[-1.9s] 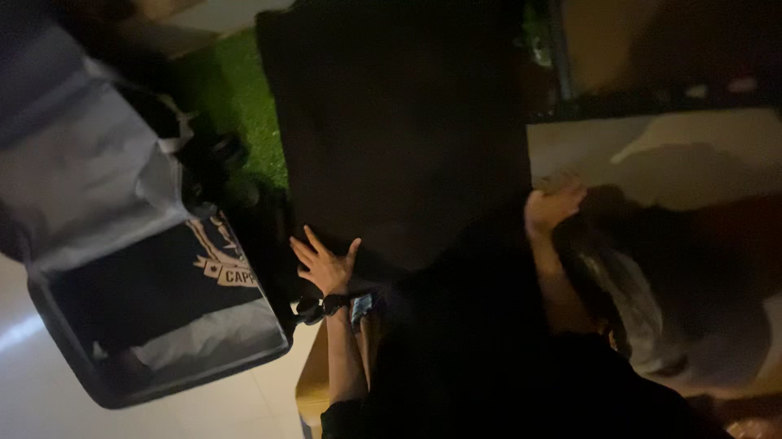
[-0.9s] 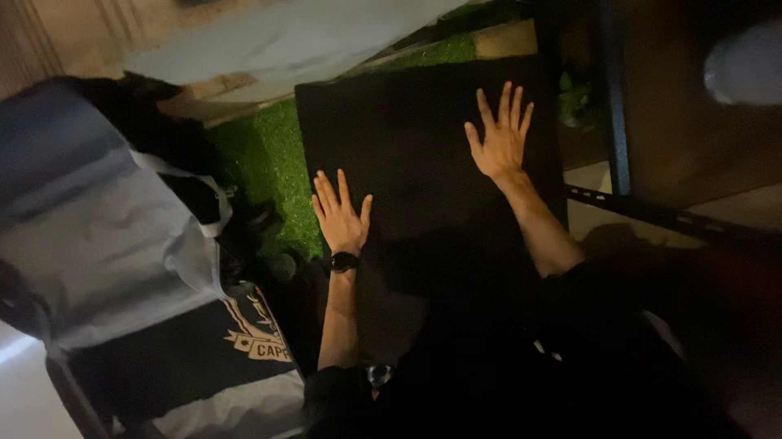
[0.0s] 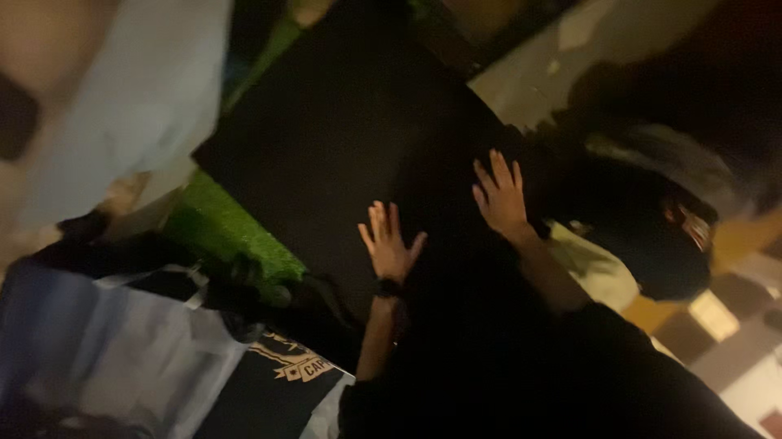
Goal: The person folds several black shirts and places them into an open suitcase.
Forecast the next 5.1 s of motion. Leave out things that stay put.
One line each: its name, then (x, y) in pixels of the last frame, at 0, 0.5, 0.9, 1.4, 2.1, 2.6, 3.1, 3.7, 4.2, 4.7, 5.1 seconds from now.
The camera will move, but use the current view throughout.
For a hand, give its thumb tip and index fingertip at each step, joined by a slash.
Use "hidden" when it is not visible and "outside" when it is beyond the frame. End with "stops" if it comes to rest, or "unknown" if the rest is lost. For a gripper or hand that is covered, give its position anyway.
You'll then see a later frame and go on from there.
plain black T-shirt: (367, 171) (374, 174) (419, 194) (418, 217) (436, 196) (441, 185) (436, 184) (441, 191) (447, 187) (449, 172) (444, 178)
left hand: (424, 234)/(390, 204) (450, 233)/(427, 204) (578, 191)/(578, 170) (561, 178)/(557, 165) (595, 150)/(602, 124) (526, 197)/(532, 197) (525, 214)/(526, 200) (565, 196)/(551, 172) (583, 179)/(562, 140) (593, 180)/(572, 127) (467, 260)/(440, 265)
right hand: (472, 193)/(473, 168) (573, 180)/(554, 194) (613, 182)/(606, 176) (615, 211)/(603, 200) (619, 214)/(621, 229) (572, 241)/(571, 239) (565, 244)/(554, 240) (577, 173)/(585, 171) (588, 182)/(591, 179) (594, 198)/(593, 192) (588, 197)/(597, 201)

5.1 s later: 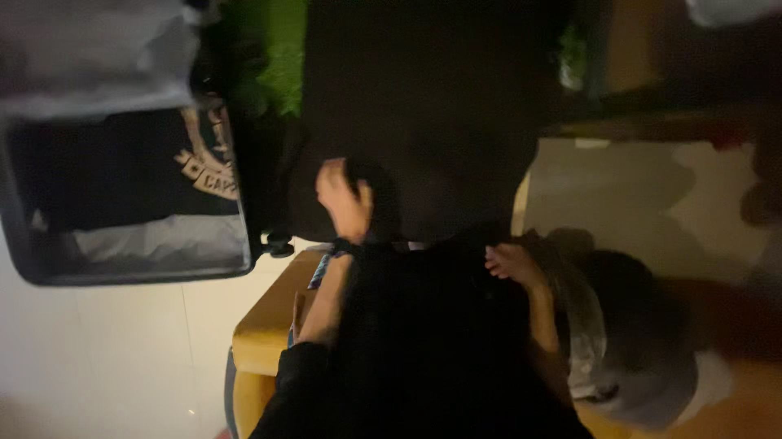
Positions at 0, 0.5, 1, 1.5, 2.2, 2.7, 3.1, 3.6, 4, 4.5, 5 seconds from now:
plain black T-shirt: (422, 104) (381, 87) (370, 71) (347, 72) (393, 97) (388, 93) (385, 82) stops
left hand: (365, 184)/(344, 160) (273, 175)/(276, 184) (280, 168)/(263, 168) (286, 195)/(272, 184) (349, 225)/(347, 219) (358, 229)/(353, 219) (317, 204)/(296, 187) (323, 209)/(285, 197) (328, 204)/(297, 172) (333, 182)/(308, 135) (336, 185)/(314, 139)
right hand: (485, 248)/(486, 259) (285, 135)/(285, 131) (283, 132)/(276, 116) (273, 140)/(261, 133) (352, 161)/(349, 155) (358, 156)/(364, 146) (327, 165)/(318, 140) (304, 149)/(291, 122) (296, 116)/(288, 80) (283, 15)/outside (300, 48)/(305, 9)

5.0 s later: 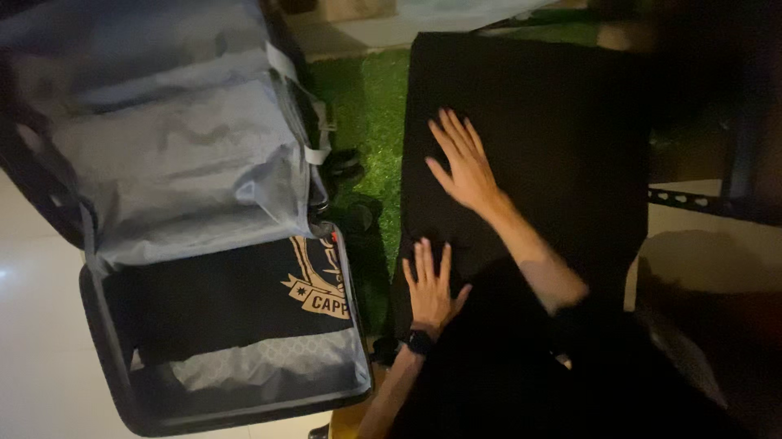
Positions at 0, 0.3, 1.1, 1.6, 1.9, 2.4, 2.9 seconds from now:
plain black T-shirt: (523, 183) (523, 183) (534, 188) (534, 203) (532, 200) (530, 193) (527, 187)
left hand: (468, 286)/(444, 244) (468, 297)/(453, 261) (609, 333)/(618, 325) (597, 338)/(605, 331) (629, 324)/(634, 315) (641, 317)/(643, 304) (625, 353)/(625, 345)
right hand: (431, 161)/(437, 123) (501, 247)/(514, 220) (626, 280)/(632, 277) (641, 265)/(638, 260) (642, 226)/(644, 229) (662, 129)/(670, 118) (677, 91)/(677, 77)

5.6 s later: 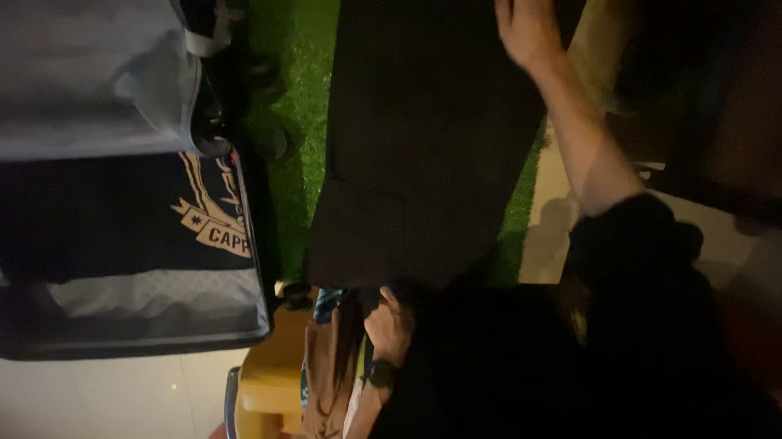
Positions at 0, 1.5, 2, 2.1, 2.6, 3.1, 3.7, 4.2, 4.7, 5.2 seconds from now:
plain black T-shirt: (428, 128) (436, 107) (436, 107) (436, 107) (436, 107) (437, 107) (443, 102) (443, 109) (432, 120) (441, 123)
left hand: (408, 305)/(385, 290) (486, 279)/(500, 253) (478, 300)/(502, 258) (480, 291)/(505, 255) (494, 286)/(509, 246) (355, 240)/(319, 224) (354, 255)/(338, 244) (380, 284)/(364, 260) (389, 300)/(394, 269) (402, 299)/(402, 270)
right hand: (497, 5)/outside (462, 197)/(450, 169) (485, 100)/(471, 62) (498, 40)/outside (484, 3)/outside (376, 22)/(352, 3) outside unknown

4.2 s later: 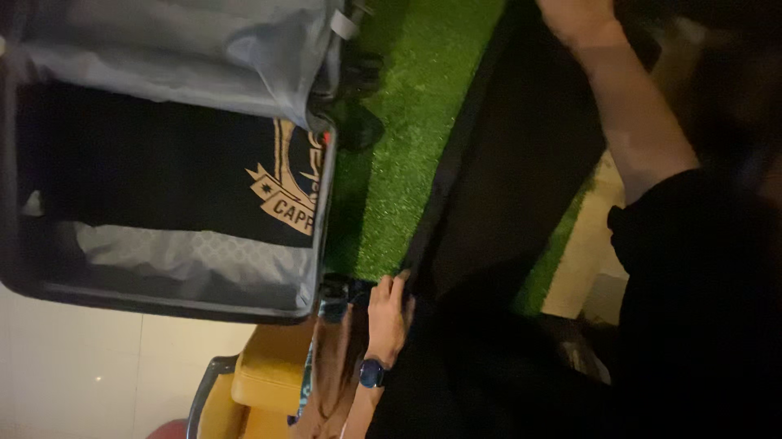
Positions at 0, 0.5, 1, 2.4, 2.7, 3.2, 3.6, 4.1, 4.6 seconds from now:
plain black T-shirt: (519, 152) (505, 159) (509, 165) (523, 145) (523, 145) (524, 145) (531, 150) stops
left hand: (408, 300)/(402, 272) (411, 318)/(425, 289) (420, 320)/(429, 291) (456, 262)/(447, 223) (463, 257)/(452, 221) (465, 254)/(460, 247) (465, 256)/(462, 237) (469, 279)/(451, 226) (471, 277)/(452, 224)

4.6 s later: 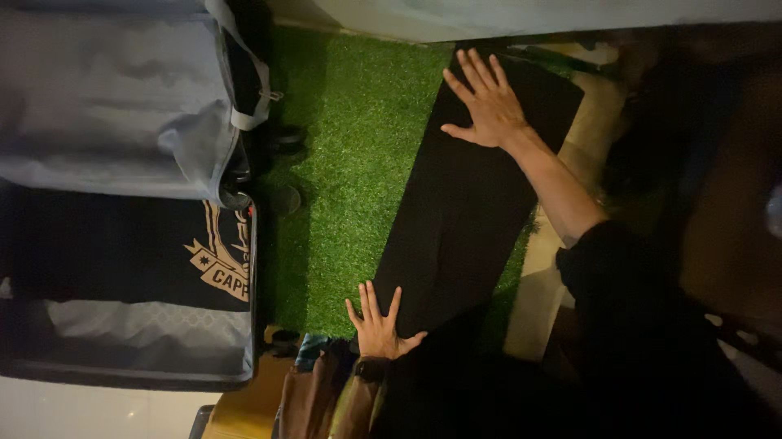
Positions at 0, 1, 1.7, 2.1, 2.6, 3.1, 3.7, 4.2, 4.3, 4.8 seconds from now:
plain black T-shirt: (470, 201) (470, 201) (441, 237) (440, 234) (441, 249) (435, 267) (435, 268) (439, 268) (438, 266) (447, 230)
left hand: (425, 333)/(397, 288) (390, 364)/(403, 325) (349, 355)/(340, 333) (357, 356)/(341, 337) (349, 371)/(347, 360) (351, 374)/(345, 368) (333, 381)/(347, 376) (340, 384)/(350, 372) (344, 383)/(352, 373) (387, 286)/(386, 277)
right hand: (442, 129)/(445, 70) (404, 334)/(404, 303) (430, 373)/(451, 365) (422, 367)/(443, 354) (424, 396)/(443, 388) (419, 406)/(440, 393) (440, 419)/(432, 406) (439, 416)/(441, 400) (445, 411)/(450, 395) (484, 311)/(493, 324)

